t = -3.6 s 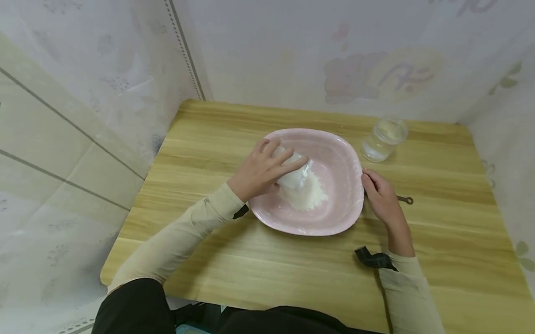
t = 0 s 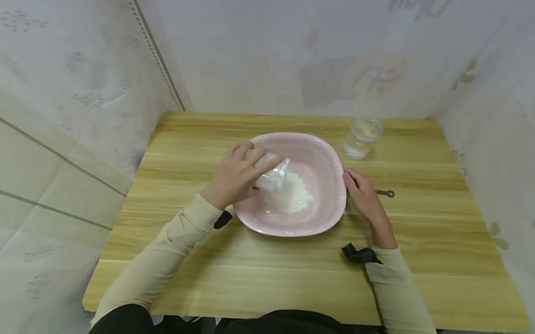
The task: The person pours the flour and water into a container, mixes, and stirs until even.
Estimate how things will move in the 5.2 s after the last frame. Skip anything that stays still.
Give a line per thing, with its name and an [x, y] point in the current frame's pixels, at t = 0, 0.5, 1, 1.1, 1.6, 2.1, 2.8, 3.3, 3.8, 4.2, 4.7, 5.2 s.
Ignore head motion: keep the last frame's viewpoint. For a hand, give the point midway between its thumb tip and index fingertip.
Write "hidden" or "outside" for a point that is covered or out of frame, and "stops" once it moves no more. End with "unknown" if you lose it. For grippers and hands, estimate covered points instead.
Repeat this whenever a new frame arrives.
clear jar of flour: [269, 172] [258, 153] [230, 152] [228, 153] [197, 147] [205, 153] stops
left hand: [264, 176] [252, 156] [225, 148] [223, 148] [191, 144] [198, 149] [196, 165] [225, 163] [230, 162] stops
right hand: [335, 172] [336, 170] [335, 171] [335, 172] [336, 172] [336, 171] [337, 170] [335, 171] [342, 166] [352, 159] [370, 143] [365, 135]

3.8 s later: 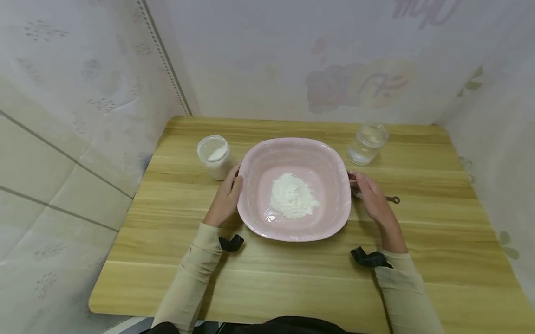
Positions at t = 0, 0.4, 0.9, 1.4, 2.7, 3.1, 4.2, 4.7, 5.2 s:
clear water jar: [368, 144] [368, 144] [368, 144] [368, 144] [368, 146] [370, 144] [363, 137] [345, 141] [333, 145]
right hand: [347, 173] [357, 166] [375, 150] [370, 143] [360, 141] [362, 139] [354, 134] [334, 141] [324, 147]

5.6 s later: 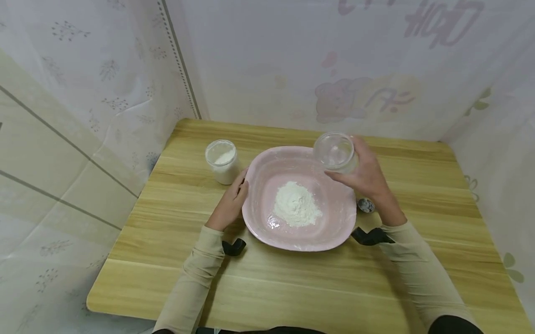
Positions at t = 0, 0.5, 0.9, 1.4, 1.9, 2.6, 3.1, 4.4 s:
clear water jar: [336, 155] [331, 158] [330, 159] [332, 161] [335, 162] [333, 164] [331, 166] [322, 168]
right hand: [327, 157] [325, 159] [325, 162] [326, 164] [330, 165] [329, 167] [326, 169] [316, 171]

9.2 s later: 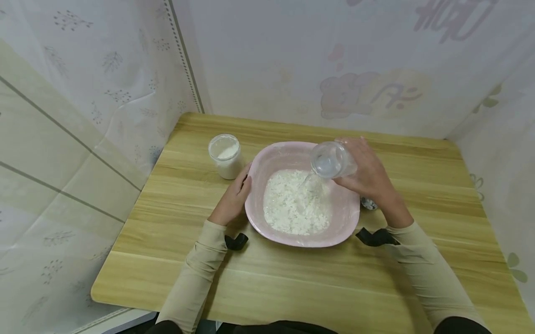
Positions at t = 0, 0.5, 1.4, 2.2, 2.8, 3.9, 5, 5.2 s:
clear water jar: [334, 160] [337, 157] [344, 153] [378, 150] [371, 160] stops
metal spoon: [369, 204] [369, 204] [369, 204] [369, 204] [369, 204] [369, 204] [389, 206] [388, 206]
right hand: [329, 160] [334, 157] [339, 154] [370, 145] [363, 157] [394, 194] [394, 213] [396, 212]

